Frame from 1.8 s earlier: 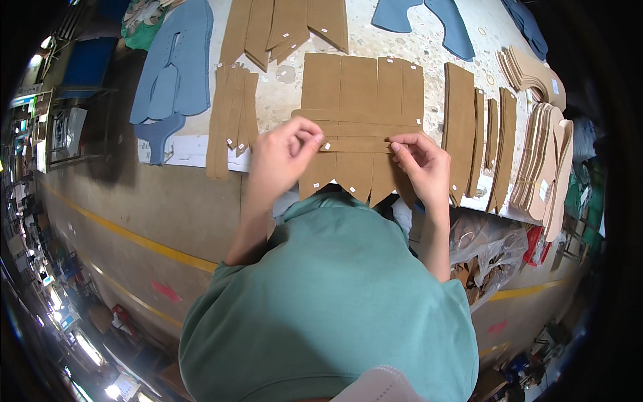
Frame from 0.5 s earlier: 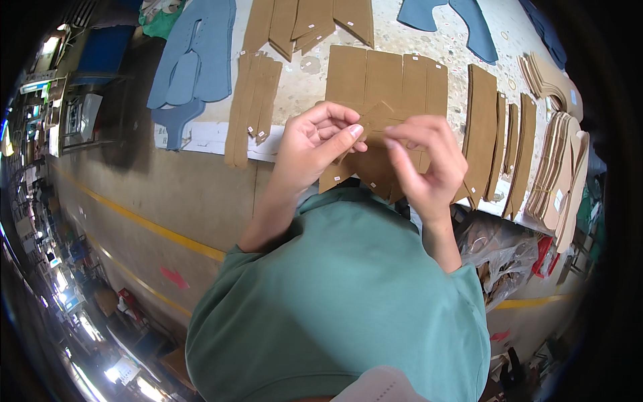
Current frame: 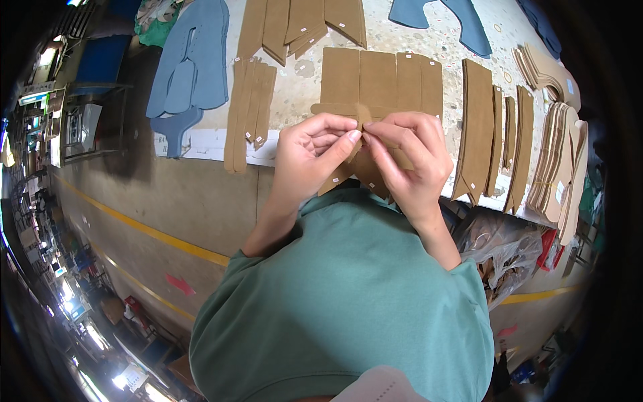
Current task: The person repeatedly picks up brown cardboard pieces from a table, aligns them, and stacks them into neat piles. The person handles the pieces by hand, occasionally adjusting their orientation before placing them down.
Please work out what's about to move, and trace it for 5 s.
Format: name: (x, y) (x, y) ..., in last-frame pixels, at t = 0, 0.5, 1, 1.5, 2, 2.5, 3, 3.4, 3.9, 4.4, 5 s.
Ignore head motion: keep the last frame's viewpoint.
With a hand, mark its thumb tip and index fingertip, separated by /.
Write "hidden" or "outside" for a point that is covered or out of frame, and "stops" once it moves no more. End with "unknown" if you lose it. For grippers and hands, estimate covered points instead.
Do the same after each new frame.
short narrow brown strip: (362, 126) (356, 130) (384, 155) (377, 171) (377, 154) (389, 153) (384, 154) (390, 147) (391, 140) (423, 153) (477, 149)
short narrow brown strip: hidden hidden (379, 140) (379, 140) (379, 140) (379, 140) (379, 140) (381, 149) (379, 142) (402, 151) (457, 146)
left hand: (351, 136)/(355, 128) (348, 121)/(354, 120) (363, 175)/(365, 169) (358, 174)/(358, 169) (331, 145)/(328, 141) (338, 133)/(335, 129) (337, 157)/(331, 150) (340, 149)/(342, 138) (338, 139)/(343, 130) (401, 153)/(408, 140) (383, 130)/(384, 125)
right hand: (370, 139)/(373, 127) (368, 149)/(362, 133) (413, 163)/(412, 150) (393, 171)/(403, 177) (419, 154)/(428, 156) (433, 155)/(435, 148) (417, 160)/(425, 155) (422, 155)/(428, 154) (416, 147)/(425, 142) (417, 152)/(424, 144) (466, 144)/(463, 132)

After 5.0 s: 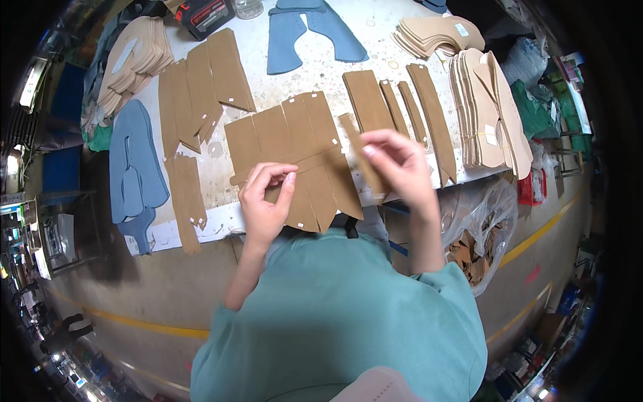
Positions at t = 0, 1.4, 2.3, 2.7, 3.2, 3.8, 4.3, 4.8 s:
short narrow brown strip: (362, 154) (397, 112) (397, 112) (397, 112) hidden hidden hidden hidden
long narrow brown strip: (287, 161) (287, 161) (295, 171) (303, 173) (415, 125) (399, 129) stops
long narrow brown strip: (300, 167) (300, 167) (298, 172) (307, 173) (416, 126) hidden hidden hidden
left hand: (292, 175)/(291, 171) (230, 174)/(229, 168) (253, 187)/(253, 179) (269, 189)/(272, 178) (411, 198)/(422, 166) (408, 211)/(423, 204) (203, 164)/(205, 153) (307, 182)/(299, 157)
right hand: (366, 151)/(360, 141) (393, 122)/(396, 108) (344, 152)/(343, 143) (355, 150)/(354, 141) (406, 70)/(403, 63) (399, 84)/(403, 73) (415, 176)/(421, 141) (338, 153)/(349, 110)

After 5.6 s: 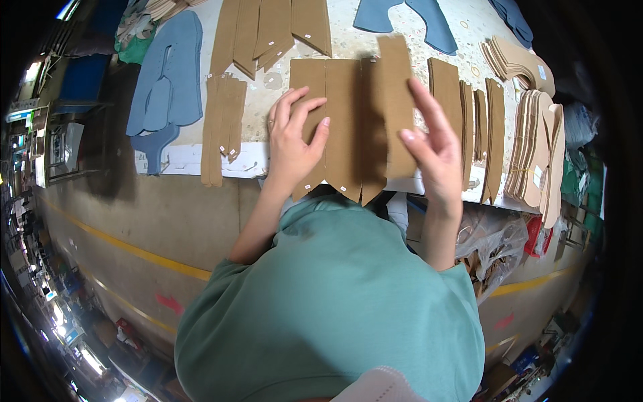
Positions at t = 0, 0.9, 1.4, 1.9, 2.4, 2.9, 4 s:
medium brown pointed strip: (398, 109) (496, 141) (496, 141) (496, 141) (496, 141) hidden hidden
medium brown pointed strip: (372, 129) (372, 129) (372, 129) (410, 133) (526, 113) (491, 137) (496, 141)
wide brown pointed strip: (307, 111) (307, 111) (307, 111) (307, 111) (307, 111) (307, 111) (306, 129)
left hand: (323, 120)/(321, 100) (324, 125)/(323, 107) (323, 126)/(323, 108) (322, 127)/(320, 110) (319, 126)/(319, 109) (319, 126)/(319, 109) (281, 174)/(292, 172)
right hand: (400, 134)/(411, 86) (386, 173)/(382, 138) (389, 147)/(404, 111) (421, 146)/(416, 110) (522, 138)/(529, 108) (493, 156)/(504, 132) (363, 178)/(369, 136)

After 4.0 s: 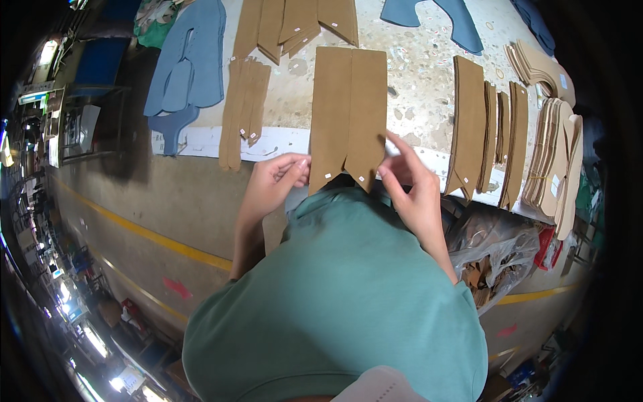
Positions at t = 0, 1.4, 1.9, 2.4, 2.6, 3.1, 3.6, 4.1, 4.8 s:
wide brown pointed strip: (367, 116) (331, 133) (372, 118) (470, 123) stops
wide brown pointed strip: (330, 117) (330, 135) (371, 120) (464, 124) (464, 125) hidden hidden hidden hidden
wide brown pointed strip: hidden hidden hidden hidden hidden (298, 3) (298, 3) (301, 1) (348, 114)
left hand: (301, 161)/(312, 161) (314, 158)/(325, 149) (344, 159)/(355, 147) (344, 130)/(348, 117) (345, 130)/(350, 117) (269, 65)/(273, 47) (295, 35)/(289, 23) (295, 22)/(297, 16) (330, 32)/(334, 21)
right hand: (384, 171)/(392, 129) (342, 166)/(342, 120) (404, 135)/(384, 115) (475, 134)/(479, 112) (475, 138)/(480, 116) (455, 132)/(461, 113) (395, 133)/(393, 117) (397, 132)/(393, 116) (372, 124)/(363, 103)

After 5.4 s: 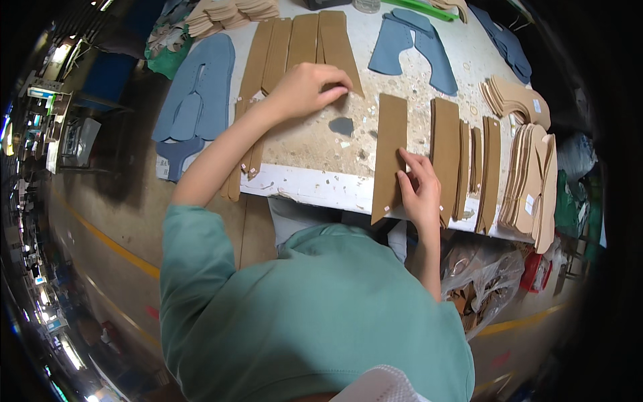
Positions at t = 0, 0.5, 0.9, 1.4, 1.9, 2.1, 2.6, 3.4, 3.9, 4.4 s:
wide brown pointed strip: (390, 156) (373, 152) (370, 156) (385, 158) (408, 160) (405, 158) (406, 153) stops
wide brown pointed strip: (339, 53) (341, 153) (339, 155) (351, 155) (375, 153) (374, 154) (374, 143) stops
left hand: (344, 92)/(346, 86) (330, 213)/(338, 204) (316, 177)/(315, 155) (340, 169)/(344, 142) (365, 167)/(369, 139) (366, 169)/(370, 140) (390, 196)/(400, 144) (388, 193)/(398, 146) (386, 164)/(386, 153) (386, 163)/(386, 152)
right hand: (402, 173)/(402, 148) (385, 171)/(382, 144) (387, 176)/(385, 149) (398, 181)/(397, 152) (419, 183)/(419, 155) (417, 181)/(414, 157) (405, 194)/(395, 167) (406, 192)/(397, 168) (413, 196)/(412, 180) (415, 198)/(410, 179)

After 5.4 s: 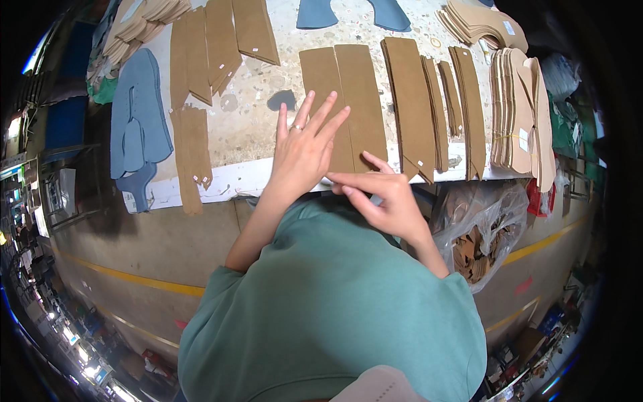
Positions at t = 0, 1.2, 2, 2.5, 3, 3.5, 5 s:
left hand: (327, 136)/(344, 109) (357, 151)/(347, 105) unknown
right hand: (353, 183)/(340, 163) (372, 124)/(355, 113) (378, 134)/(364, 125) (375, 124)/(371, 115) (353, 116)/(356, 101) (355, 112)/(354, 99) (358, 110)/(359, 95)

